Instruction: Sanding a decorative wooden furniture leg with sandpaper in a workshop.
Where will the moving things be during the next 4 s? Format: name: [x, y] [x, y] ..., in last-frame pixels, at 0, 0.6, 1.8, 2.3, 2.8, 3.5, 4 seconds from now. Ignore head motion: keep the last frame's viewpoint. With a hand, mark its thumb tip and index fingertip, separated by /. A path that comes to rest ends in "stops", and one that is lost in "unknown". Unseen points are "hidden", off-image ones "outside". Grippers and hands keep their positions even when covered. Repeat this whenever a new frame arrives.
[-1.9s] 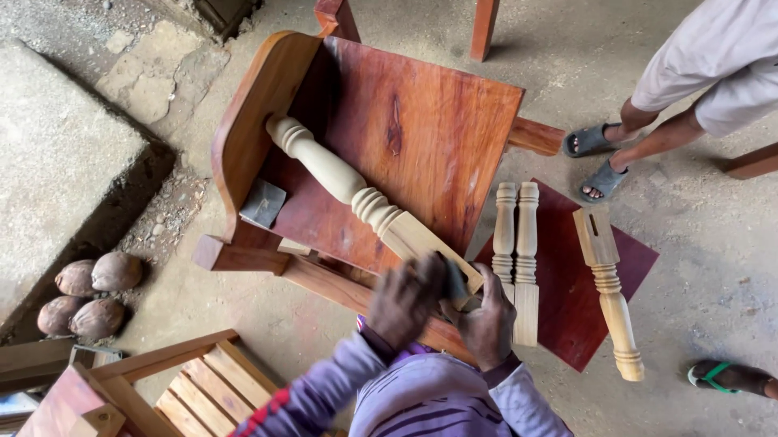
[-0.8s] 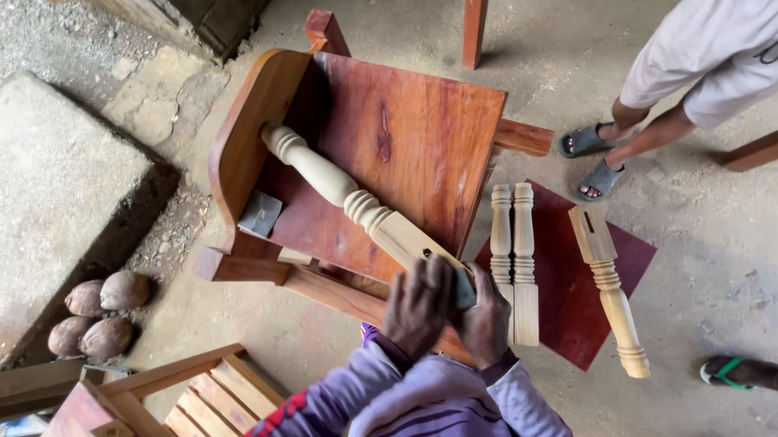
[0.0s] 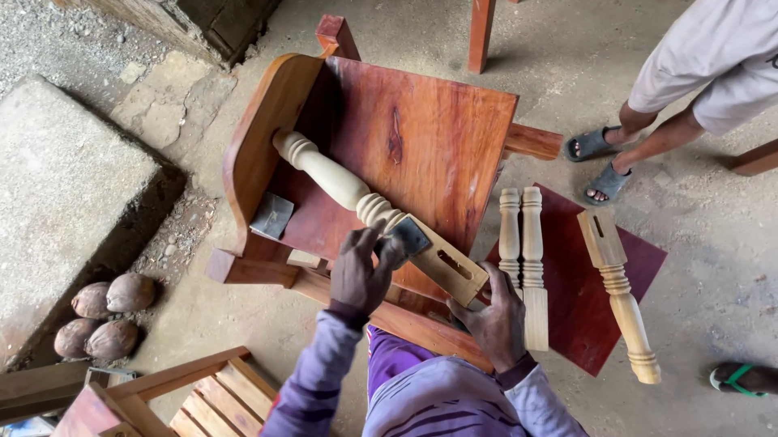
dark folded sandpaper: [407, 238] [428, 247] [424, 247] [427, 232] [458, 256] [441, 237] [419, 216]
left hand: [393, 247]/[382, 220] [432, 254]/[433, 241] [421, 255]/[423, 240] [425, 236]/[426, 229] [437, 260]/[431, 260] [441, 237]/[423, 250] [426, 213]/[414, 217]
right hand: [450, 299]/[480, 262] [453, 291]/[482, 257] [450, 295]/[481, 259] [457, 303]/[470, 260] stops

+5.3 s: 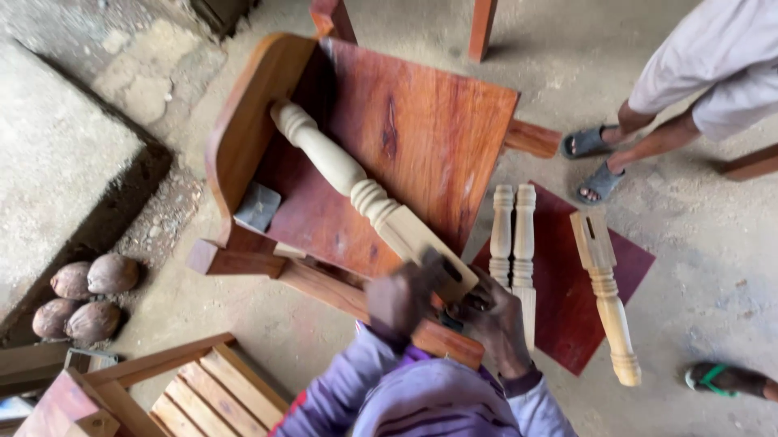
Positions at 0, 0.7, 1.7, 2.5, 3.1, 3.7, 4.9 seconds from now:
dark folded sandpaper: [434, 265] [417, 235] [428, 243] [424, 250] [398, 228] [396, 223] [428, 252]
left hand: [430, 280]/[438, 260] [424, 238]/[422, 226] [429, 255]/[427, 245] [424, 263]/[423, 257] [404, 235]/[398, 231] [407, 241]/[408, 233] [429, 259]/[430, 251]
right hand: [452, 306]/[468, 269] [455, 292]/[456, 282] [444, 290]/[473, 258] [439, 294]/[472, 262] [437, 298]/[469, 262] [440, 298]/[467, 265] [436, 292]/[468, 261]

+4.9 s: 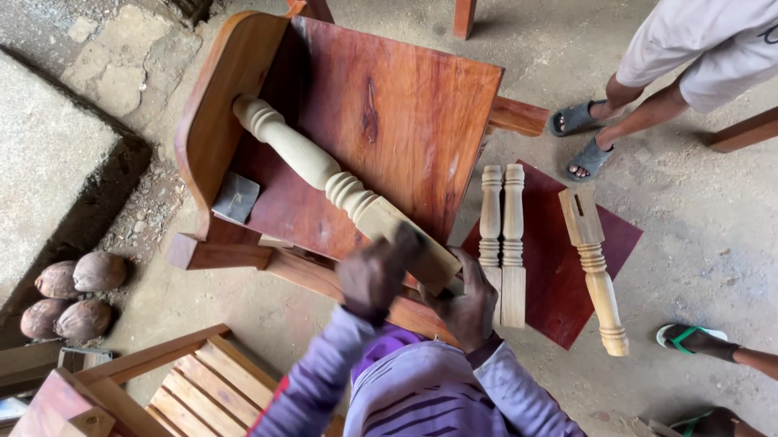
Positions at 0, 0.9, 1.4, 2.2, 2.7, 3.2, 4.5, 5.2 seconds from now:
dark folded sandpaper: [410, 240] [440, 254] [432, 236] [396, 204] [432, 235] [443, 254] [377, 209] [390, 221]
left hand: [411, 247]/[412, 239] [414, 249]/[408, 247] [429, 240]/[428, 237] [392, 203]/[381, 219] [445, 248]/[437, 245] [440, 264]/[441, 258] [380, 216]/[376, 218] [397, 243]/[395, 238]
right hand: [421, 280]/[452, 247] [428, 288]/[457, 251] [432, 285]/[455, 249] [423, 287]/[456, 255] [422, 292]/[454, 257] [483, 259]/[465, 256] [432, 291]/[465, 250] [430, 295]/[461, 253]

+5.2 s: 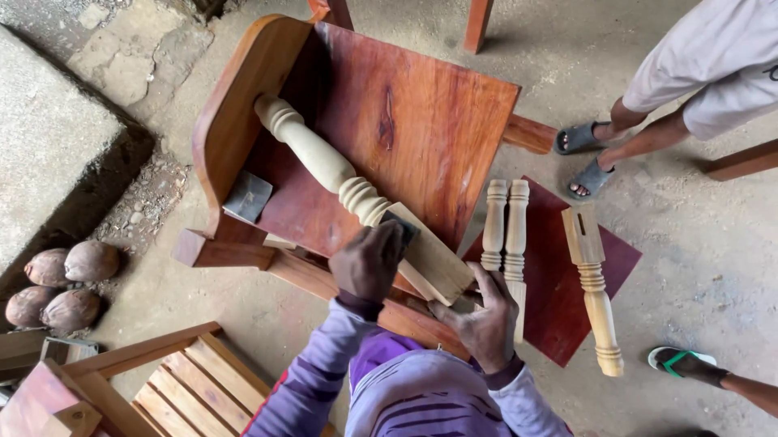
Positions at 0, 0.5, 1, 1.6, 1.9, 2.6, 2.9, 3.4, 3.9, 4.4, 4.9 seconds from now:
dark folded sandpaper: [401, 227] [448, 279] [444, 269] [451, 266] [451, 267] [420, 238] [415, 236] [433, 266] [372, 238] [337, 226] [364, 180]
left hand: [407, 249]/[405, 244] [445, 293]/[449, 279] [433, 281]/[441, 264] [430, 261]/[425, 262] [428, 259]/[431, 249] [425, 248]/[431, 240] [413, 239]/[412, 231] [424, 275]/[429, 258] [373, 245]/[363, 203] [334, 239]/[354, 203] [365, 196]/[371, 184]
right hand: [436, 302]/[469, 263] [439, 301]/[470, 262] [432, 297]/[470, 264] [436, 293]/[466, 266] [436, 296]/[466, 266] [434, 298]/[472, 270] [434, 296]/[471, 269] [439, 299]/[472, 259] [444, 301]/[469, 260] [432, 298]/[465, 257] [413, 278]/[453, 232]

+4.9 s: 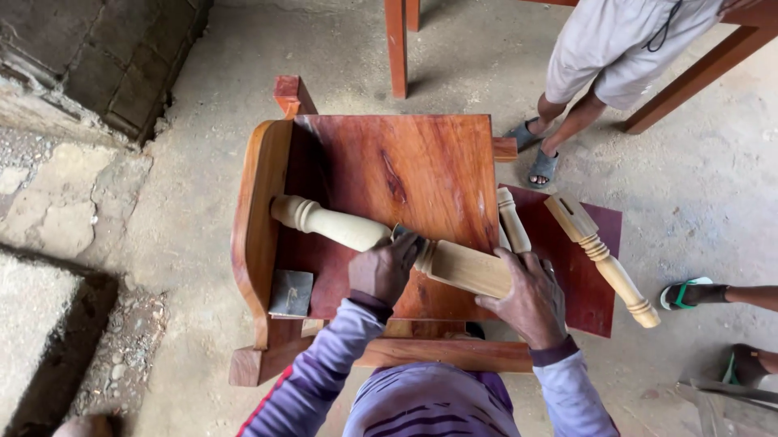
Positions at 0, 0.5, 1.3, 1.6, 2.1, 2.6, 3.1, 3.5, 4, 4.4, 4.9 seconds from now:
dark folded sandpaper: [405, 235] [402, 225] [405, 222] [406, 225] [409, 232] [377, 251] [410, 223] [410, 227] [408, 231] [390, 251] [423, 240]
left hand: [413, 249]/[412, 236] [417, 235]/[412, 239] [425, 238]/[409, 232] [421, 227]/[415, 229] [417, 249]/[418, 241] [388, 270]/[390, 254] [419, 237]/[413, 241] [421, 243]/[416, 243] [416, 244]/[413, 240] [399, 263]/[398, 249] [432, 254]/[433, 245]
right hand: [480, 303]/[499, 248] [489, 297]/[501, 252] [493, 299]/[502, 251] [492, 296]/[503, 248] [492, 299]/[502, 252] [486, 308]/[498, 253] [479, 324]/[491, 269] [484, 315]/[491, 263] [488, 308]/[484, 275] [485, 302]/[479, 270] [487, 310]/[481, 279]

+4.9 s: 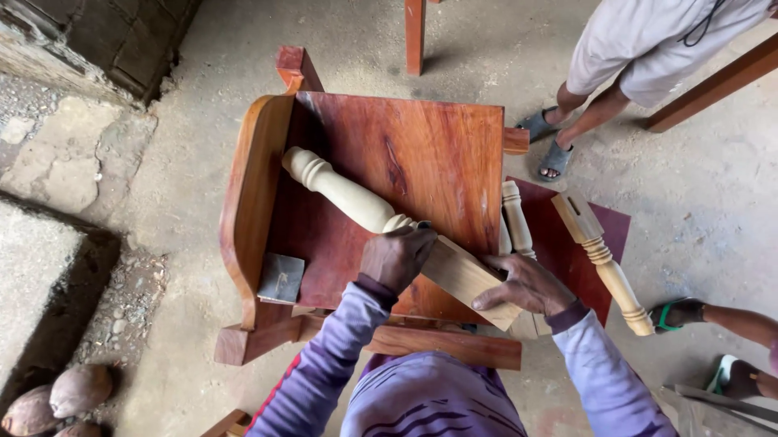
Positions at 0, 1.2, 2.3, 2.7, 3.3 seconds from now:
dark folded sandpaper: [423, 229] [425, 216] [424, 207] stops
left hand: [431, 244]/[432, 235] [425, 233]/[434, 216] [429, 230]/[425, 231] [411, 271]/[425, 248] [428, 232]/[427, 229]
right hand: [480, 306]/[479, 273] [476, 299]/[481, 268] [486, 281]/[487, 265] [483, 306]/[483, 257] [485, 285]/[490, 234]

